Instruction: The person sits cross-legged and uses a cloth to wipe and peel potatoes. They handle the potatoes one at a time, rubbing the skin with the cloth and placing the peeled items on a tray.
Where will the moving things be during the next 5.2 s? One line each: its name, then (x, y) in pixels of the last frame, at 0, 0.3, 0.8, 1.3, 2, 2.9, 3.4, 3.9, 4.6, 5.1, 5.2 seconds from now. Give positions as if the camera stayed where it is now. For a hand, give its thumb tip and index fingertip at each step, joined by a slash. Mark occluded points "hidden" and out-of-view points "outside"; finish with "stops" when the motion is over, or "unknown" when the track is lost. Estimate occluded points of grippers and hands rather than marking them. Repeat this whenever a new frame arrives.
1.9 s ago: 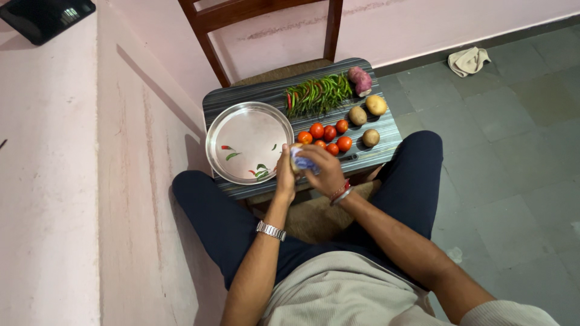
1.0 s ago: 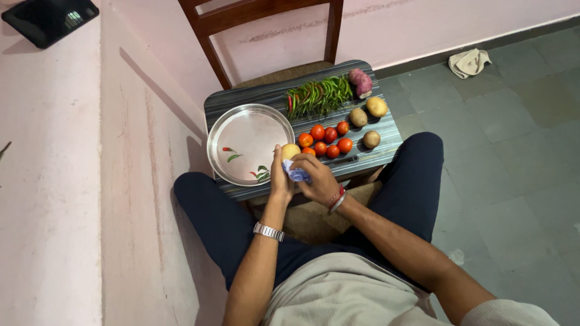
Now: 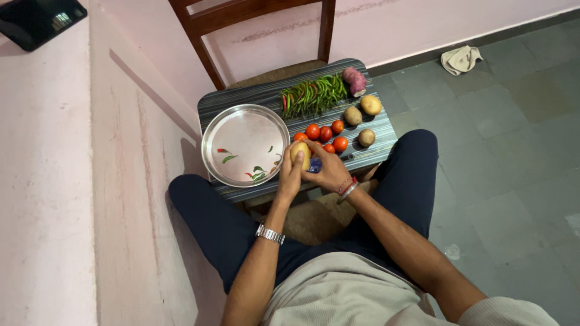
large oval yellow potato: (301, 155) (323, 142) (383, 120) (376, 125) (381, 124) stops
small round brown potato: (366, 138) (366, 138) (366, 138) (366, 138) (367, 136) (356, 140) (301, 156) (286, 160) hidden hidden hidden
blue and white checked cloth: (314, 165) (333, 152) hidden hidden (380, 137) (361, 145) (313, 166) (318, 167) (301, 175) (305, 166) (303, 167)
left hand: (299, 152)/(299, 142) (306, 154)/(298, 138) (303, 154)/(296, 137) (304, 155)/(297, 139) (303, 154)/(297, 139) (303, 153)/(304, 144) (289, 150)/(303, 150) (271, 147)/(292, 157) (287, 151)/(299, 159) stops
right hand: (299, 173)/(305, 140) (317, 160)/(328, 125) (381, 138)/(383, 107) (376, 142)/(377, 113) (370, 148)/(375, 118) (355, 148)/(356, 131) (301, 171)/(305, 144) (307, 170)/(309, 156) (298, 188)/(298, 177) (305, 174)/(303, 157) (304, 176)/(301, 160)

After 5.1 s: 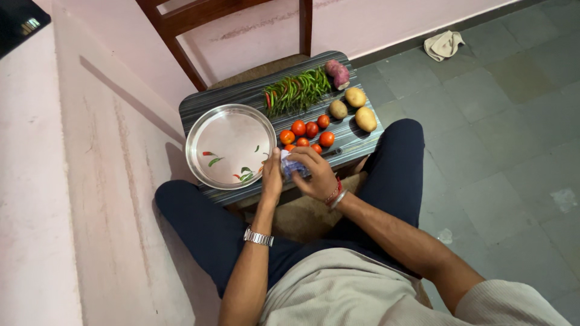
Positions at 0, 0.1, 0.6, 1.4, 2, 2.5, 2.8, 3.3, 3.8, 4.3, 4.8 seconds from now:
small round brown potato: hidden hidden (284, 163) (318, 176) (319, 173) (318, 171) (318, 170) (317, 170) (304, 160) (292, 159) hidden
blue and white checked cloth: (293, 166) (291, 167) (317, 117) (324, 108) (340, 102) (327, 108) (336, 100) (353, 100) (346, 114) (331, 130) (295, 161)
left hand: (275, 149)/(285, 164) (273, 149)/(286, 161) (272, 150)/(288, 162) (319, 162)/(321, 162) (320, 158)/(319, 148) (319, 157)/(320, 148) (318, 156)/(322, 153) (315, 156)/(322, 159) (297, 149)/(308, 157) (282, 146)/(297, 153) (273, 148)/(288, 156)
right hand: (293, 173)/(290, 156) (292, 175)/(288, 159) (321, 124)/(316, 106) (328, 109)/(320, 104) (341, 102)/(339, 91) (330, 109)/(324, 100) (339, 100)/(335, 90) (359, 102)/(351, 94) (352, 117)/(339, 109) (339, 133)/(324, 121) (293, 165)/(292, 151)

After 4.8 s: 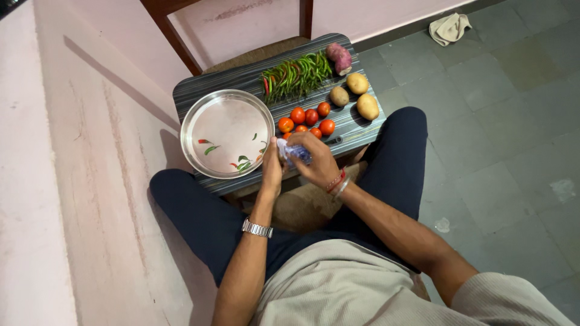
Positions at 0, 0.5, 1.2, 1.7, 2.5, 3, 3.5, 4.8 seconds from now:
blue and white checked cloth: (294, 153) (288, 159) (282, 160) (290, 146) (285, 157) (286, 155) (284, 158) (290, 155)
left hand: (271, 139)/(287, 148) (267, 140)/(285, 146) (259, 139)/(279, 143) (258, 138)/(279, 146) (272, 143)/(282, 151) (266, 143)/(279, 151) (267, 138)/(283, 146) (255, 143)/(277, 142)
right hand: (292, 157)/(291, 143) (287, 167)/(282, 150) (285, 168)/(278, 154) (292, 155)/(288, 143) (289, 160)/(286, 147) stops

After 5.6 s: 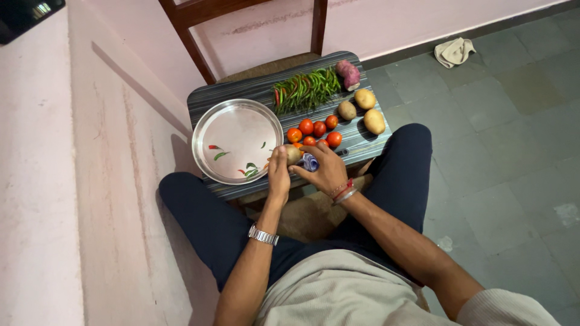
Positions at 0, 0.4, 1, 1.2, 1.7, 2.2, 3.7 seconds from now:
small round brown potato: (291, 155) (302, 150) (353, 127) stops
blue and white checked cloth: (309, 162) (316, 157) (359, 124) (356, 124) (357, 126) (369, 91) (355, 65)
left hand: (281, 149)/(290, 146) (293, 151)/(296, 144) (285, 148)/(283, 137) stops
right hand: (293, 170)/(304, 147) (299, 164)/(308, 139) (354, 132)/(359, 124) (357, 132)/(359, 124) (359, 134)/(360, 124) (356, 104)/(367, 91) (343, 79)/(360, 76)

